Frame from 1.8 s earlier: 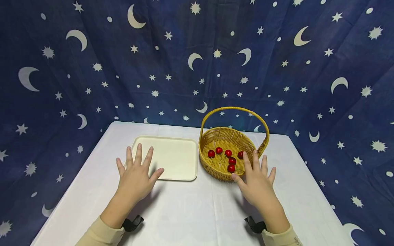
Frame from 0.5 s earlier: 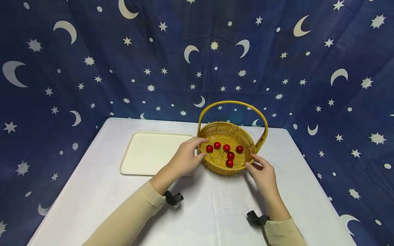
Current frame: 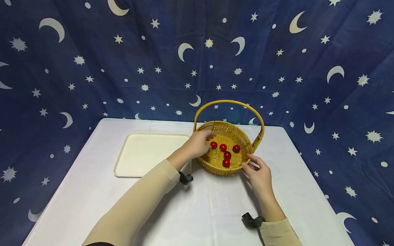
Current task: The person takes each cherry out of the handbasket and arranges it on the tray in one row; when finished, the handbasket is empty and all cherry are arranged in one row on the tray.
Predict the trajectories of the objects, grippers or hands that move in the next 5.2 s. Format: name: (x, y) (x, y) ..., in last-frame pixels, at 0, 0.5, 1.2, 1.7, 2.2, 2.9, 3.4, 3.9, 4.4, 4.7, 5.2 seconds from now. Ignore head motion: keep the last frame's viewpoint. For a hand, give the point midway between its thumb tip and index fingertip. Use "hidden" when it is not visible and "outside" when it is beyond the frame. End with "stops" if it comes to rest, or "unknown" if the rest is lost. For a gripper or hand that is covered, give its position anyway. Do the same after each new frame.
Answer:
red cherry: (209, 152) (212, 154) (214, 160) (217, 157) (179, 143) (134, 147) (135, 147) (135, 147) (130, 149) stops
left hand: (214, 142) (214, 149) (218, 159) (220, 158) (182, 145) (136, 147) (137, 138) (136, 147) (132, 148) (142, 134) (202, 143)

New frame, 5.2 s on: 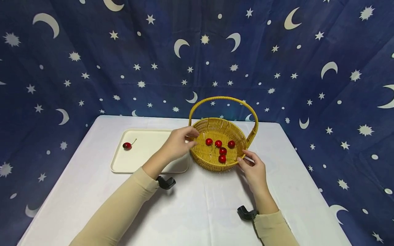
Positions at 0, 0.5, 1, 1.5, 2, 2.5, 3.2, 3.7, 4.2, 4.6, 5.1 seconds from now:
red cherry: (209, 142) (209, 142) (208, 141) (207, 140) (162, 137) (137, 143) (134, 146) stops
left hand: (199, 139) (213, 140) (212, 145) (213, 142) (167, 136) (141, 143) (135, 145) (125, 145) (122, 146) (151, 136) (215, 142)

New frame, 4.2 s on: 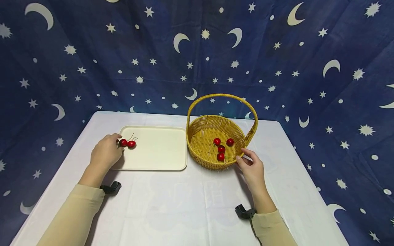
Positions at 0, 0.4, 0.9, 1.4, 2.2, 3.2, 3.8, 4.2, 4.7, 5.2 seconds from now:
red cherry: (217, 141) (217, 141) (217, 141) (216, 147) (215, 142) (141, 145) stops
left hand: (120, 143) (150, 134) (214, 140) (216, 147) (217, 144) (143, 148) (141, 147) (138, 146) (132, 144) (122, 145)

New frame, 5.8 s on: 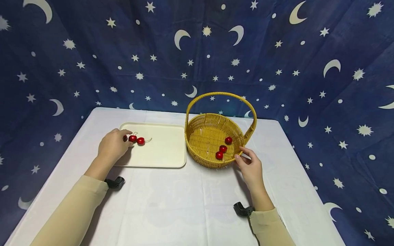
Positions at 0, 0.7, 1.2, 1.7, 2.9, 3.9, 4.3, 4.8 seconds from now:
red cherry: (219, 155) (219, 155) (219, 155) (219, 155) (197, 142) (152, 140) stops
left hand: (132, 140) (142, 141) (149, 140) (208, 145) (199, 144) (152, 141) stops

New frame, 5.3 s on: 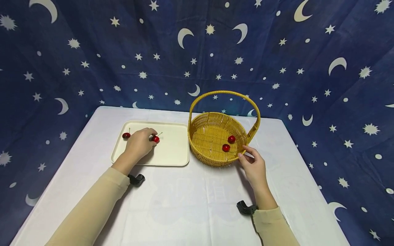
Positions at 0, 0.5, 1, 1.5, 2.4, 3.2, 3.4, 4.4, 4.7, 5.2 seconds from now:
red cherry: (226, 148) (226, 148) (226, 148) (226, 148) (223, 144) (177, 134) (168, 135) (164, 141) stops
left hand: (156, 138) (162, 137) (205, 140) (228, 144) (226, 146) (179, 136) (170, 135) (166, 140) stops

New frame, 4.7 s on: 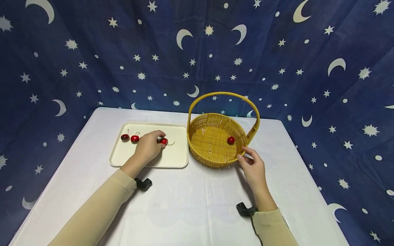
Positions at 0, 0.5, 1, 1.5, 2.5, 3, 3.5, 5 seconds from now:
red cherry: (231, 140) (231, 140) (231, 140) (231, 140) (231, 140) (231, 140) (234, 140) (178, 139)
left hand: (165, 141) (164, 142) (166, 140) (192, 143) (232, 136) (235, 135) (237, 140) (182, 139)

